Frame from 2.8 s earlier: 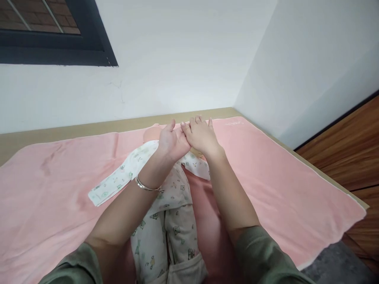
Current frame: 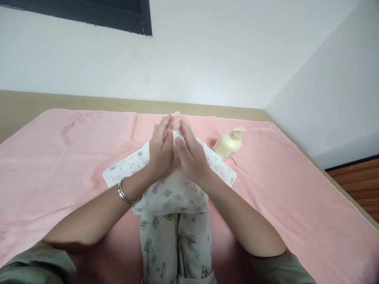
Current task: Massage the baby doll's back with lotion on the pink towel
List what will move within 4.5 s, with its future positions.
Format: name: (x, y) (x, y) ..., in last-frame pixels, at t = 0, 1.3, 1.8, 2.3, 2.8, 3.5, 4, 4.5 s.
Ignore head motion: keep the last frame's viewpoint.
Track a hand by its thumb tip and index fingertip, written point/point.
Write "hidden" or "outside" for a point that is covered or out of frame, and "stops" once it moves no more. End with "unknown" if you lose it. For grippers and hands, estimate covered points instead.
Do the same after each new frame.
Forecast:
left hand: (170, 129)/(172, 120) (165, 148)/(171, 137) (168, 148)/(172, 137) (169, 147)/(173, 136) (172, 147)/(175, 135) (175, 152)/(175, 140) (169, 146)/(173, 139) (173, 151)/(172, 139)
right hand: (175, 137)/(174, 118) (170, 160)/(164, 144) (173, 156)/(172, 141) (176, 149)/(173, 137) (179, 150)/(167, 142) (181, 151)/(178, 137) (177, 156)/(183, 140) unknown

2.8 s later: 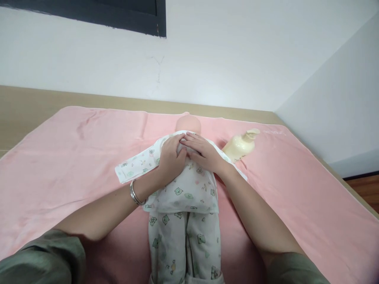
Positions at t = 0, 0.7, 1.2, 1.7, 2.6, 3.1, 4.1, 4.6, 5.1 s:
left hand: (182, 147)/(186, 135) (186, 152)/(186, 140) (179, 146)/(182, 139) (183, 151)/(182, 139) (185, 144)/(179, 141) (187, 151)/(183, 146) (183, 146)/(181, 138) stops
right hand: (189, 150)/(178, 142) (191, 151)/(188, 137) (187, 155)/(193, 141) unknown

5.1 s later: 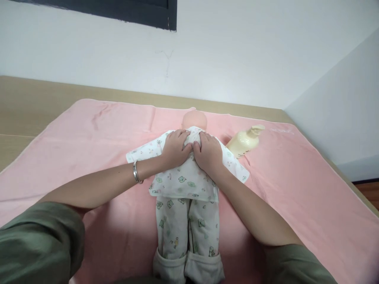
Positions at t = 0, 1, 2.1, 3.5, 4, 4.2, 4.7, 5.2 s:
right hand: (196, 141)/(198, 134) (196, 144)/(201, 133) (192, 148)/(198, 135) (193, 149)/(196, 138) (195, 143)/(199, 133) (194, 146)/(196, 135) (195, 144)/(199, 133) (196, 141)/(200, 129)

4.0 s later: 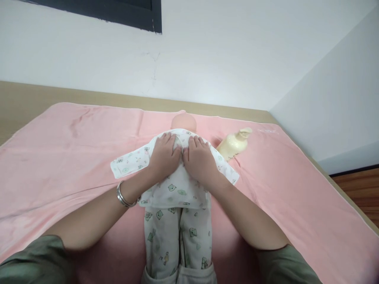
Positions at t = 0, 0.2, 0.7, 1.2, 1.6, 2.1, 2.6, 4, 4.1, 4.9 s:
right hand: (185, 148)/(190, 136) (184, 150)/(186, 139) (185, 148)/(190, 137) (186, 145)/(190, 132) (186, 145)/(189, 132) (186, 145)/(189, 133) (186, 148)/(186, 143) (185, 148)/(183, 141) (186, 144)/(185, 140) (187, 144)/(192, 135)

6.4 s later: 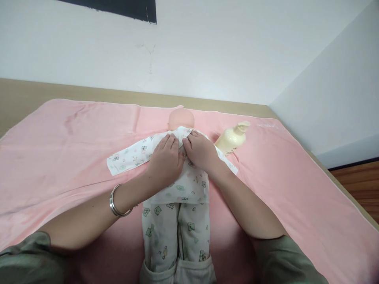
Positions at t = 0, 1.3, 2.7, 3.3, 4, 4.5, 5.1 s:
left hand: (181, 150)/(178, 139) (171, 142)/(173, 133) (172, 144)/(174, 132) (173, 146)/(177, 136) (173, 146)/(177, 137) (174, 147)/(177, 137) (204, 110)/(222, 123)
right hand: (185, 137)/(186, 143) (180, 143)/(180, 130) (180, 145)/(176, 132) (246, 111)/(246, 91) (236, 129)/(236, 129) (240, 130)/(241, 128) (238, 127)/(241, 128)

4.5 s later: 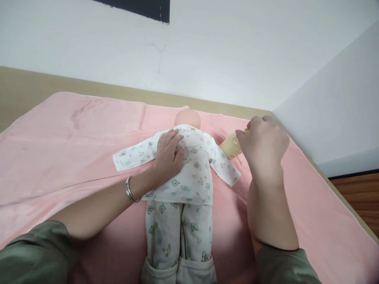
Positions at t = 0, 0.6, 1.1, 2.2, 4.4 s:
left hand: (180, 147)/(184, 137) (214, 113)/(230, 127) unknown
right hand: (248, 134)/(248, 133) (245, 132)/(248, 132) (244, 126)/(247, 130) (248, 122)/(250, 130) unknown

